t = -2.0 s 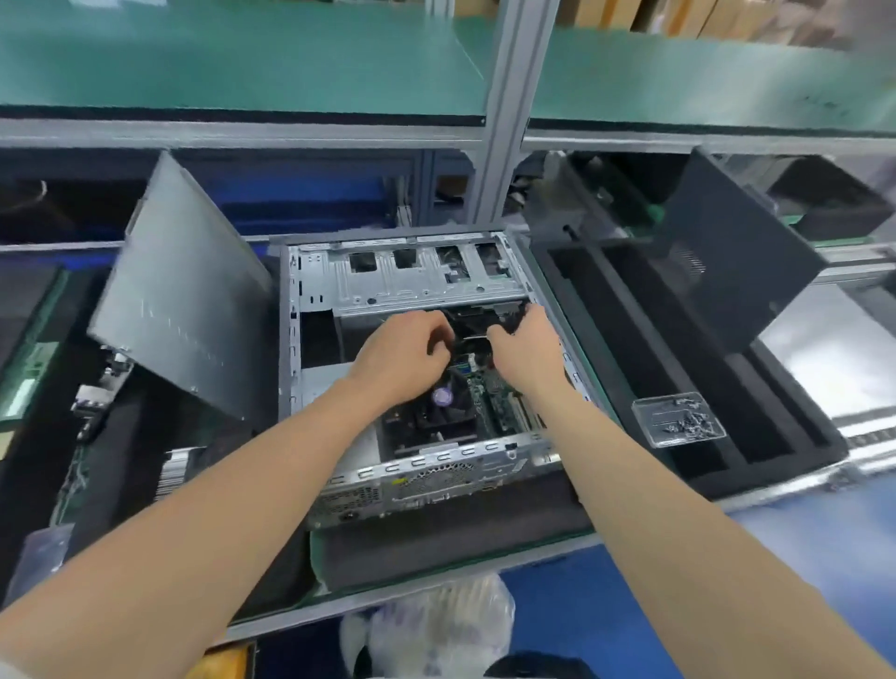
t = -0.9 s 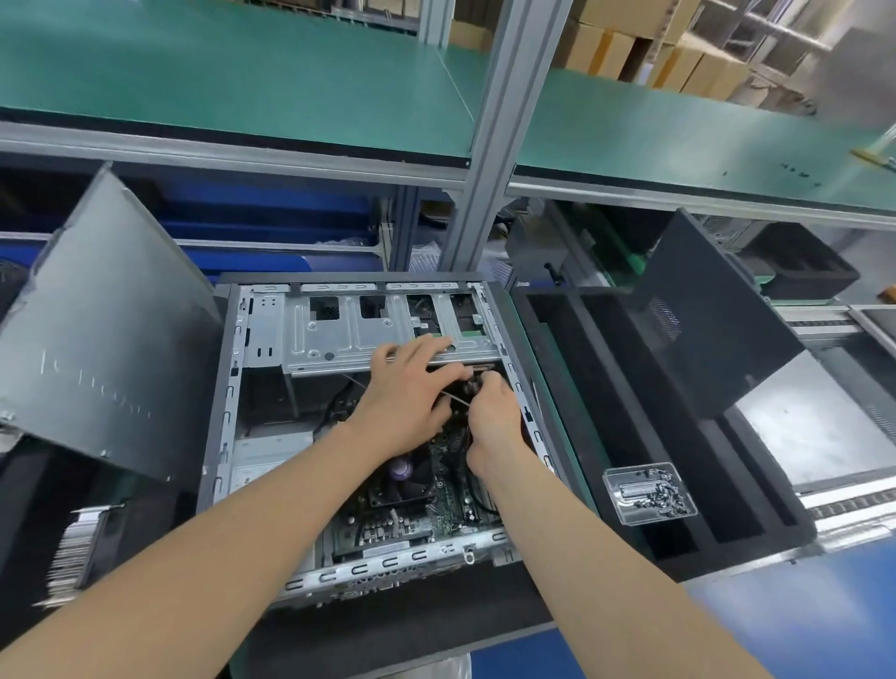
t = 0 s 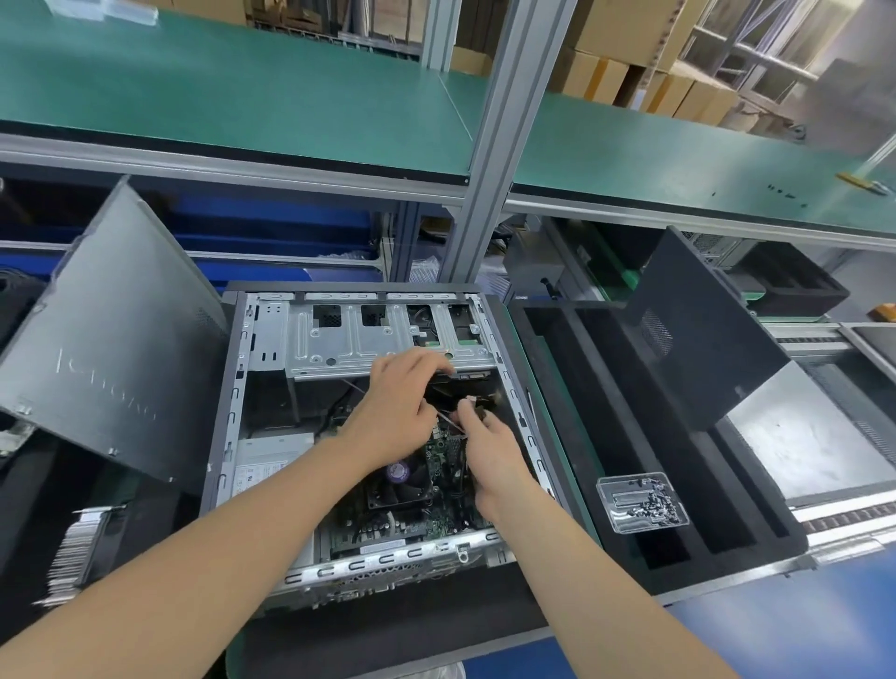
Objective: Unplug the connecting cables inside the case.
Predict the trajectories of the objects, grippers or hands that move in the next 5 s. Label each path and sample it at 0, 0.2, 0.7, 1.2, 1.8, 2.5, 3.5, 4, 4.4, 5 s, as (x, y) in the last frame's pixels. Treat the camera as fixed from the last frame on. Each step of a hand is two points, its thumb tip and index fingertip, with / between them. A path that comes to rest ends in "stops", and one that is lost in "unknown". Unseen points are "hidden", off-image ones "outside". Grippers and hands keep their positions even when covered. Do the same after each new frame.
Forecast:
black and yellow cable bundle: (459, 410) (457, 418) (459, 430) (447, 404) (432, 397) (429, 402) (436, 402) (436, 403) (437, 400) (447, 426)
left hand: (417, 401)/(452, 371) (453, 415)/(475, 408) (468, 440)/(449, 442) (458, 444)/(449, 416) (451, 434)/(435, 410) (456, 437)/(436, 419) (456, 437)/(439, 417) (457, 437)/(439, 417) (461, 434)/(438, 438) (451, 424)/(431, 437)
right hand: (459, 404)/(447, 417) (456, 449)/(441, 418) (485, 481)/(479, 465) (478, 440)/(467, 403) (462, 407)/(457, 398) (473, 412)/(461, 392) (475, 416)/(467, 401) (483, 415)/(472, 402) (481, 417)/(465, 408) (509, 461)/(490, 453)

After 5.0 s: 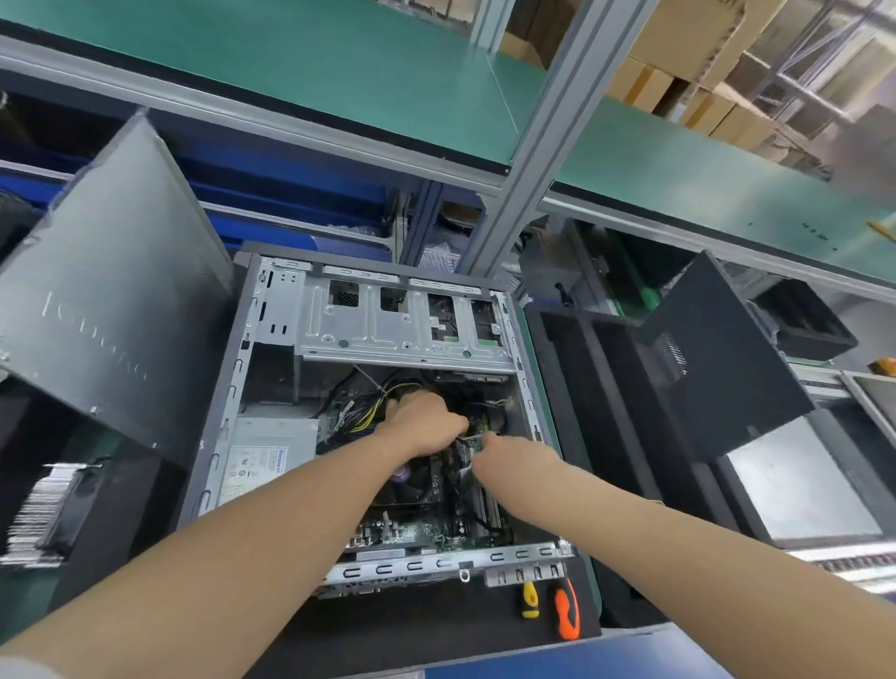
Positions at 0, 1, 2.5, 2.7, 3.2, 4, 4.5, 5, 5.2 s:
black and yellow cable bundle: (455, 427) (452, 402) (452, 406) (457, 423) (442, 412) (443, 407) (447, 411) (446, 405) (438, 407)
left hand: (459, 426)/(436, 436) (449, 432)/(436, 429) (454, 429)/(434, 420) (458, 427)/(432, 421) (451, 395)/(432, 412) (456, 435)/(445, 409) (452, 428)/(444, 416) (408, 420)/(436, 391) (392, 391)/(421, 380)
right hand: (517, 474)/(496, 462) (483, 423)/(467, 424) (487, 422)/(472, 422) (495, 452)/(492, 433) (499, 513)/(496, 508) (511, 509)/(510, 498) (491, 487)/(492, 485) (480, 413)/(470, 402) (492, 393)/(467, 401)

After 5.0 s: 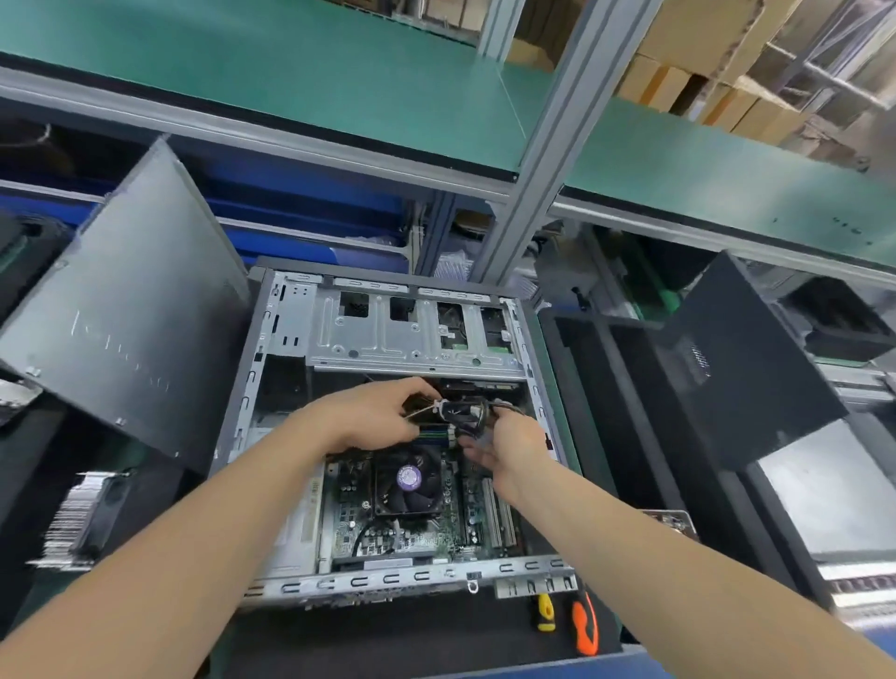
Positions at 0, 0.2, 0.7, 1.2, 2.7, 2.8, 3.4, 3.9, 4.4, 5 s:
black and yellow cable bundle: (455, 413) (447, 415) (418, 410) (417, 421) (417, 404) (418, 404) (414, 402) (415, 404) (413, 402) (408, 400)
left hand: (417, 429)/(444, 399) (401, 400)/(430, 388) (390, 401)/(391, 401) (401, 439)/(408, 436) (439, 428)/(408, 452) (440, 427)/(409, 454) (429, 423)/(410, 446) (428, 422)/(410, 448) (431, 421)/(409, 448) (429, 427)/(397, 445)
right hand: (490, 420)/(479, 410) (502, 401)/(477, 408) (481, 444)/(470, 424) (473, 459)/(477, 419) (442, 411)/(436, 403) (443, 413)/(435, 404) (441, 414)/(424, 375) (445, 413)/(430, 391) (447, 405)/(443, 404) (439, 404)/(441, 419)

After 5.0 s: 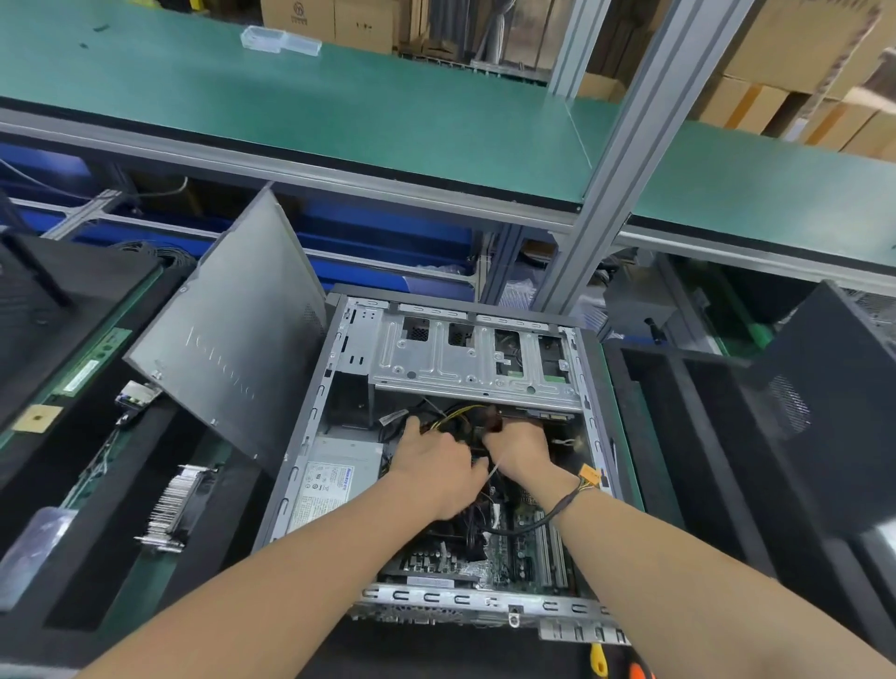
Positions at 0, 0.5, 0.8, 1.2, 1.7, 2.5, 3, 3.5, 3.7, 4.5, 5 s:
black and yellow cable bundle: (462, 424) (454, 426) (451, 425) (451, 425) (449, 424) (446, 424) (444, 423) (438, 419) (428, 423) (408, 425) (408, 426)
left hand: (480, 452)/(449, 468) (481, 455)/(447, 459) (480, 456)/(446, 460) (479, 456)/(448, 451) (479, 456)/(447, 451) (476, 453)/(439, 468) (475, 452)/(441, 458) (465, 456)/(433, 448) (455, 463)/(416, 452) (456, 461)/(409, 454) (445, 465)/(421, 446)
right hand: (493, 431)/(495, 446) (465, 431)/(476, 418) (481, 431)/(483, 429) (479, 432)/(477, 413) (474, 421)/(477, 412) (465, 433)/(483, 453) (471, 434)/(472, 421) unknown

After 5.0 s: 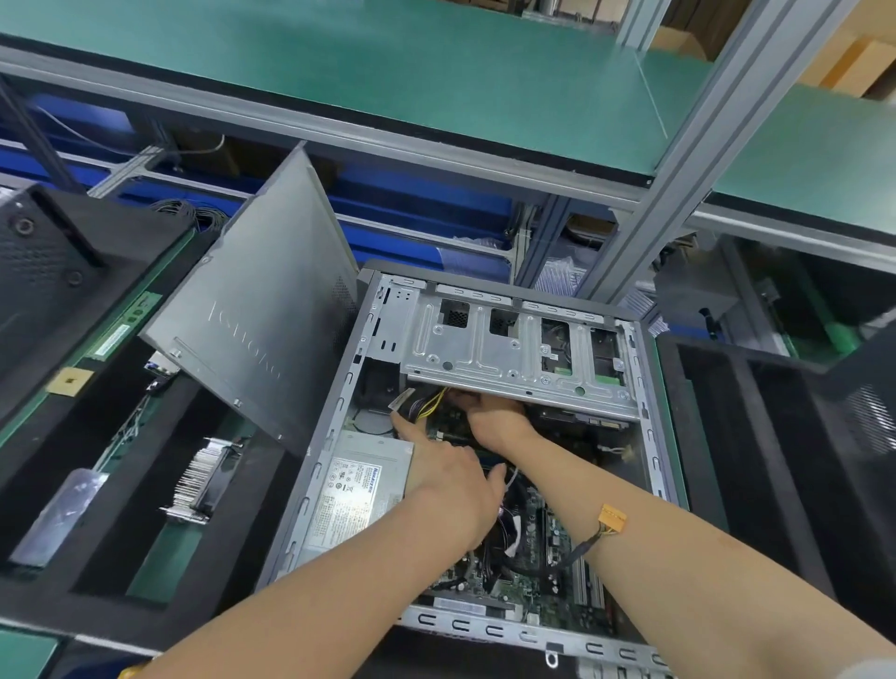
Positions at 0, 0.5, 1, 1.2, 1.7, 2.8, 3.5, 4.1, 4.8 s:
black and yellow cable bundle: (440, 417) (450, 422) (477, 461) (469, 456) (444, 434) (437, 423) (461, 410) (455, 412) (452, 413)
left hand: (478, 466)/(452, 441) (488, 470)/(448, 457) (431, 439)/(465, 444) (415, 419)/(467, 430) (402, 411)/(410, 416) (406, 414)/(409, 421) (504, 507)/(546, 462) (519, 521)/(552, 465) (515, 522)/(543, 471)
right hand: (463, 403)/(453, 401) (477, 403)/(478, 396) (479, 430)/(474, 429) (490, 439)/(471, 428) (463, 423)/(467, 444) (455, 428)/(458, 434) (536, 573)/(517, 573) (544, 575)/(553, 578) (539, 583)/(552, 583)

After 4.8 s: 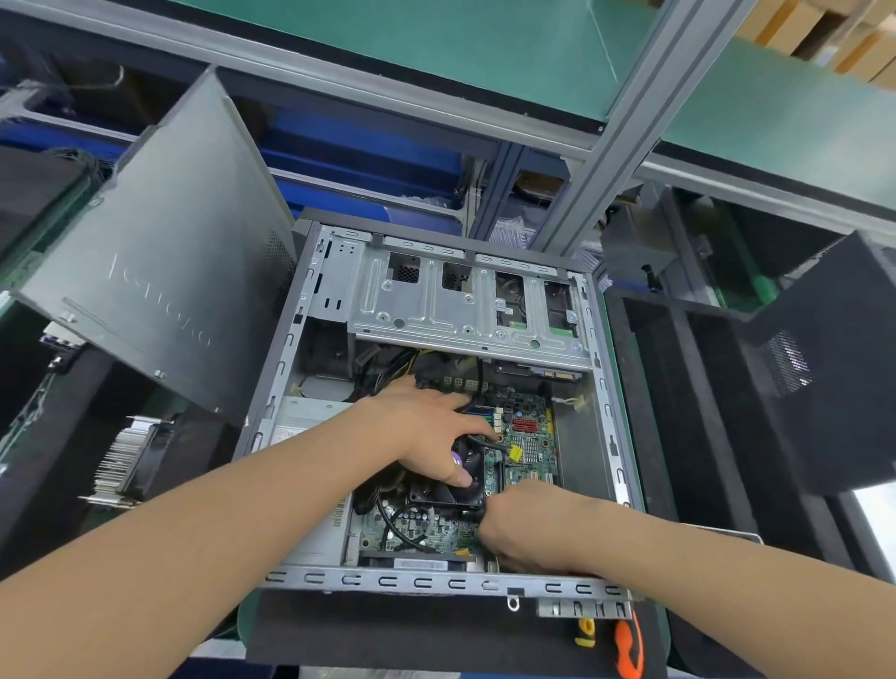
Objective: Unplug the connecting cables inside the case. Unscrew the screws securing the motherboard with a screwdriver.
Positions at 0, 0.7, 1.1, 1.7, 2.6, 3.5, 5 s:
open desktop computer case: (448, 409) (448, 409) (448, 409) (440, 421) (443, 431) stops
black and yellow cable bundle: (406, 372) (408, 370) (410, 369) (428, 376) (479, 420) (479, 420) (408, 383)
orange-handled screwdriver: (629, 644) (629, 644) (629, 644) (629, 644) (629, 644) (743, 506) outside
left hand: (474, 477)/(501, 425) (471, 479)/(483, 418) (472, 465)/(459, 415) (484, 428)/(478, 403) (717, 551)/(724, 516) (711, 480)/(723, 435) (368, 379)/(392, 405)
right hand: (499, 532)/(511, 530) (504, 525)/(505, 515) (512, 464)/(514, 463) (626, 418)/(615, 424) (665, 565)/(666, 580) (713, 496)/(700, 485) outside

